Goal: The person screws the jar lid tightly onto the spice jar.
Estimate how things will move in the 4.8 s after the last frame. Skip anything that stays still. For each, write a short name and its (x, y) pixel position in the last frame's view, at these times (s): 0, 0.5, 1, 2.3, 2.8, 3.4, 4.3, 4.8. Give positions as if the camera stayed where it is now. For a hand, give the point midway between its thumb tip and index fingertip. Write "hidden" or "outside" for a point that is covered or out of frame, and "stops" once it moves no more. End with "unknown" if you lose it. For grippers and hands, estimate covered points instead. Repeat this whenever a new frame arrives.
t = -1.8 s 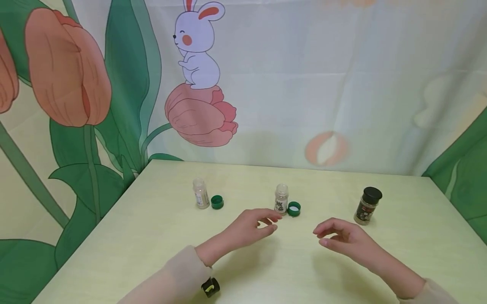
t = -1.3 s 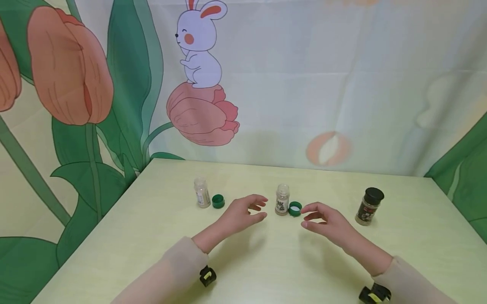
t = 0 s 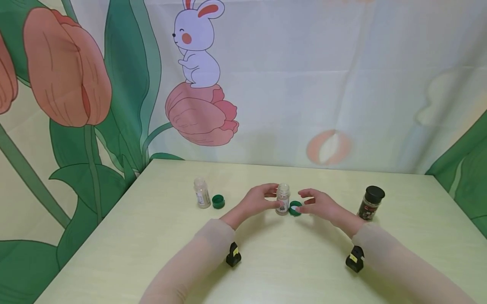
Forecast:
green spice jar lid: (295, 208) (295, 207) (296, 208) (299, 195) (297, 192) (297, 189) (289, 184) (285, 185)
right hand: (285, 196) (284, 200) (284, 203) (287, 191) (283, 187) (282, 185) (275, 182) (272, 185)

